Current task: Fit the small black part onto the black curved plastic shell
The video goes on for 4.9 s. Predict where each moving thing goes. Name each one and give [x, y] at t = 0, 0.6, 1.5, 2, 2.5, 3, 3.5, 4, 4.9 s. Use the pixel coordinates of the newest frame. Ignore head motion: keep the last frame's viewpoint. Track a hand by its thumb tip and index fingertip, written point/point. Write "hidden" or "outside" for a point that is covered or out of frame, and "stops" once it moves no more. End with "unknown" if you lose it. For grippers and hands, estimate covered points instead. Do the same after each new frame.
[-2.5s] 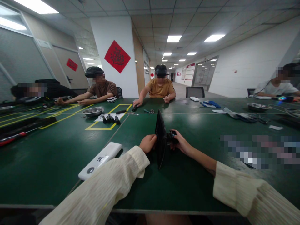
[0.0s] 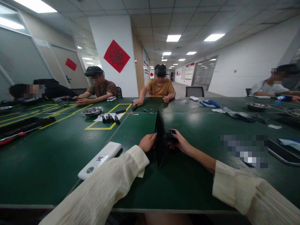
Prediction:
black curved plastic shell: [160, 138] [160, 138] [160, 138] [160, 138] [160, 138] [161, 138] [156, 136] [153, 134] [154, 136]
small black plastic part: [171, 136] [171, 136] [171, 136] [171, 136] [171, 136] [172, 135] [171, 131] [167, 124] [156, 127]
left hand: [157, 133]/[156, 144] [157, 134]/[156, 144] [157, 133]/[155, 144] [156, 135]/[155, 143] [157, 133]/[156, 144] [158, 141]/[159, 143] unknown
right hand: [172, 135]/[170, 131] [172, 135]/[170, 131] [172, 135]/[169, 131] [172, 135]/[169, 131] [172, 135]/[170, 131] [173, 135]/[174, 126] [168, 132]/[171, 122] [163, 127]/[165, 118] [135, 144]/[142, 134]

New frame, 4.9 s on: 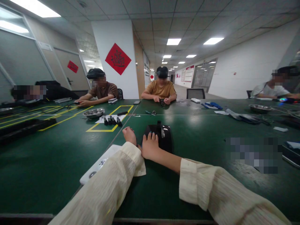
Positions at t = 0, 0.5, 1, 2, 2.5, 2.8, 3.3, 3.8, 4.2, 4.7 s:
black curved plastic shell: [158, 139] [173, 135] [206, 129] [216, 127] [214, 127] [214, 127] [214, 127] [217, 126] [216, 127] [179, 135]
small black plastic part: [160, 129] [175, 125] [207, 120] [216, 115] [213, 114] [170, 119] [144, 139] stops
left hand: [128, 129]/[129, 128] [131, 130]/[130, 129] [132, 130]/[131, 128] [134, 130]/[132, 128] [134, 130]/[133, 128] [132, 129]/[131, 128] [130, 127]/[129, 126] stops
right hand: [139, 146]/[145, 136] [154, 138]/[159, 130] [191, 130]/[188, 125] [211, 121]/[209, 118] [216, 116]/[211, 112] [176, 123]/[172, 119] [163, 142]/[157, 141] [204, 127]/[215, 121] [204, 126]/[217, 118] [166, 145]/[173, 128]

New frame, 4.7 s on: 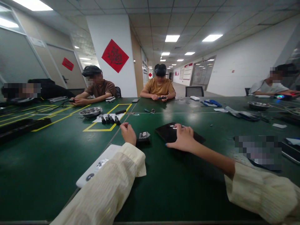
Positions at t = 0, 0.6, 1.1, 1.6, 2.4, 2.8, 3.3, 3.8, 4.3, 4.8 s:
black curved plastic shell: [179, 134] [176, 152] [176, 152] [176, 152] [176, 152] [176, 152] [176, 152] [176, 152] [176, 152] [180, 131]
small black plastic part: [144, 137] [144, 137] [144, 137] [144, 137] [144, 137] [144, 138] [158, 124] [176, 134] [176, 135] [192, 126]
left hand: [129, 125]/[128, 124] [129, 126]/[128, 124] [129, 126]/[128, 124] [130, 127]/[129, 125] [130, 127]/[129, 125] [130, 127]/[130, 126] [129, 125]/[130, 124] [147, 130]/[147, 131] [155, 141]/[146, 148] [160, 148]/[147, 150]
right hand: [166, 144]/[174, 127] [200, 116]/[204, 115] [202, 121]/[200, 120] unknown

